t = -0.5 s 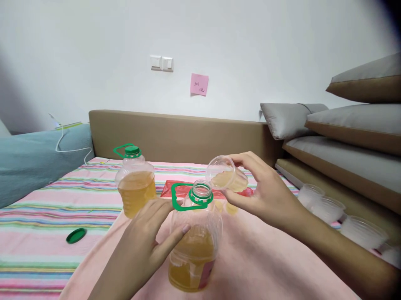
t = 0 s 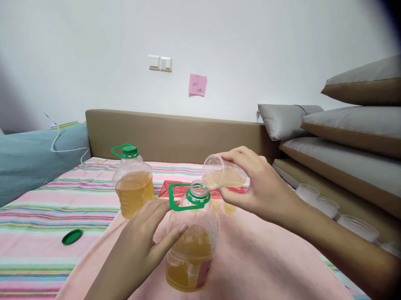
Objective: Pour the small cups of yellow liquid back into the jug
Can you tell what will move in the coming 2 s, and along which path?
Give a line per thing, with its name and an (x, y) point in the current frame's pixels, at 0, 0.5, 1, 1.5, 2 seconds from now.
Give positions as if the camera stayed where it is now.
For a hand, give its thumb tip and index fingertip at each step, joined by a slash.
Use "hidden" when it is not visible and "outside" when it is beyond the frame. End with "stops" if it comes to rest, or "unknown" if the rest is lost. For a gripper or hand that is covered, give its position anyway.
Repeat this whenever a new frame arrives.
small clear plastic cup: (223, 173) (222, 172) (217, 170) (211, 169) (207, 168)
left hand: (182, 223)/(178, 213) (183, 225)/(178, 211) (170, 231)/(166, 202) (182, 241)/(177, 205) (183, 242)/(179, 207)
right hand: (226, 185)/(213, 163) (224, 183)/(210, 160) (222, 178)/(207, 161) (220, 175)/(199, 160) (226, 168)/(198, 169)

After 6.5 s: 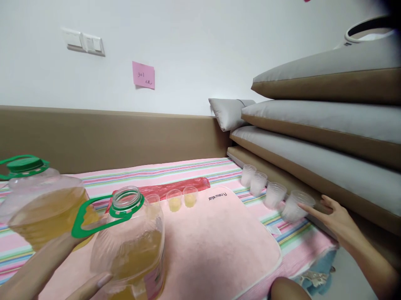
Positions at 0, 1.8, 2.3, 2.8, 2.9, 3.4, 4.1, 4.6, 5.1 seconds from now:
small clear plastic cup: (190, 197) (190, 197) (191, 199) (200, 183) (200, 178) (161, 177) (148, 184) stops

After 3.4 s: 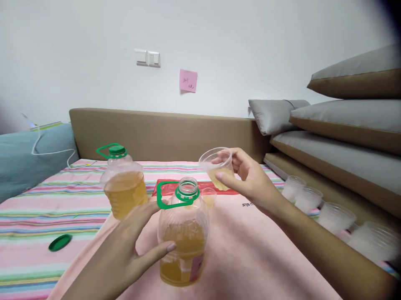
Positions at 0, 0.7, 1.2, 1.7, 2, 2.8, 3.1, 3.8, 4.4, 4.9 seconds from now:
small clear plastic cup: (218, 169) (208, 173) (208, 171) (209, 171) (210, 170) (210, 168) (209, 168) (203, 165) (201, 164) (197, 164)
right hand: (215, 171)/(218, 156) (208, 186)/(204, 164) (208, 185)/(201, 162) (209, 186)/(200, 161) (209, 187)/(199, 160) (208, 184)/(198, 159) (204, 184)/(195, 159) (198, 183)/(189, 160) (199, 181)/(187, 161) (200, 178)/(185, 163)

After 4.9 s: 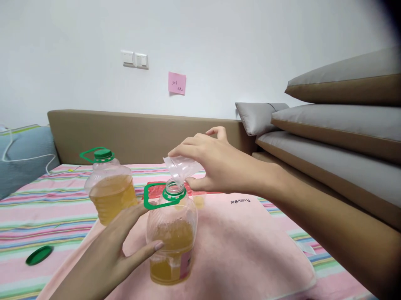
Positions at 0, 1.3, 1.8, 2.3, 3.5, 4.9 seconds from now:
small clear plastic cup: (183, 167) hidden (175, 168) hidden (176, 168) (180, 163)

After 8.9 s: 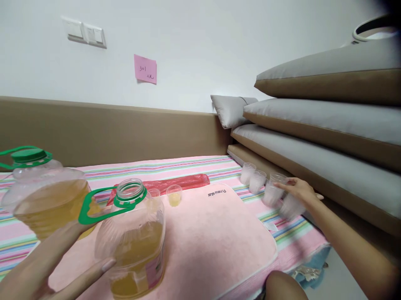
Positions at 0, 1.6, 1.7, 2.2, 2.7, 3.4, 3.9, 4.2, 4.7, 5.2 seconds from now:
small clear plastic cup: (174, 196) (174, 196) (174, 196) (174, 198) (189, 202) (205, 198) (208, 200) (207, 201) (207, 201) (199, 200)
open plastic jug with green handle: hidden hidden (133, 248) (136, 246) (135, 251) (136, 257) (134, 251) (137, 248) (136, 250) (131, 256)

